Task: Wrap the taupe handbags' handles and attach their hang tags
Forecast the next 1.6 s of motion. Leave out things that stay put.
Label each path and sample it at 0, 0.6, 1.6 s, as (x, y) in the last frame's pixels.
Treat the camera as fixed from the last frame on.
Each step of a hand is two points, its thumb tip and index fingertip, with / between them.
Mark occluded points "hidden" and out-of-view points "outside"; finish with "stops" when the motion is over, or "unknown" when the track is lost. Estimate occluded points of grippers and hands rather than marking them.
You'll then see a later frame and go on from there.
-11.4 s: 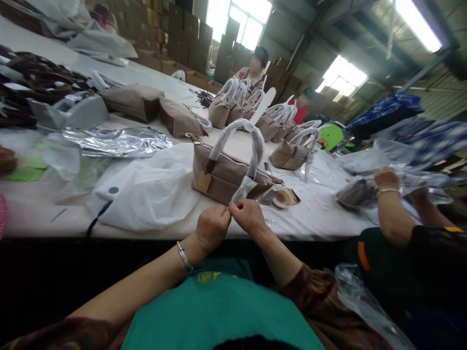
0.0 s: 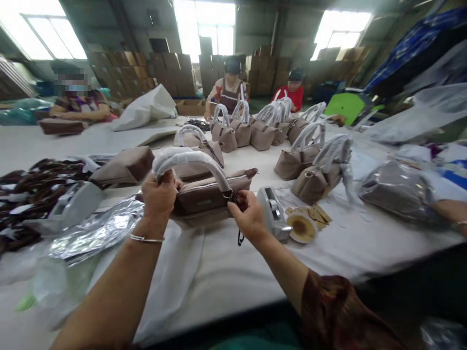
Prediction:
taupe handbag with dark charm: (204, 196) (226, 275) (219, 259)
left hand: (173, 167)/(172, 178) (201, 249)/(175, 228) (260, 303)/(261, 297)
right hand: (230, 203)/(236, 194) (255, 302)/(255, 286) (256, 333)/(255, 300)

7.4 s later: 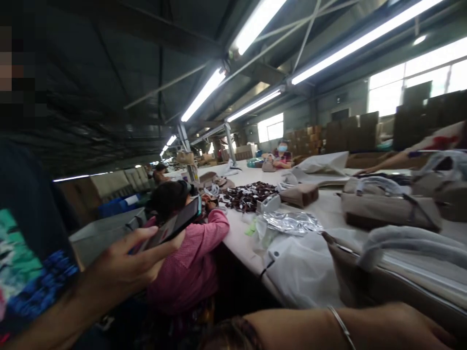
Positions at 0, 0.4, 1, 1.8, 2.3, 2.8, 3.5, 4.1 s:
taupe handbag with dark charm: hidden (458, 315) (441, 302) (427, 297) (463, 334) (466, 330) (425, 305) (422, 301)

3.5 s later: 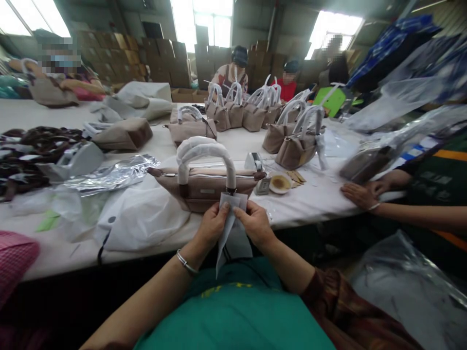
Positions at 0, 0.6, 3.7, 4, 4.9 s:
white wrapping sheet: (232, 226) (231, 224) (223, 232) stops

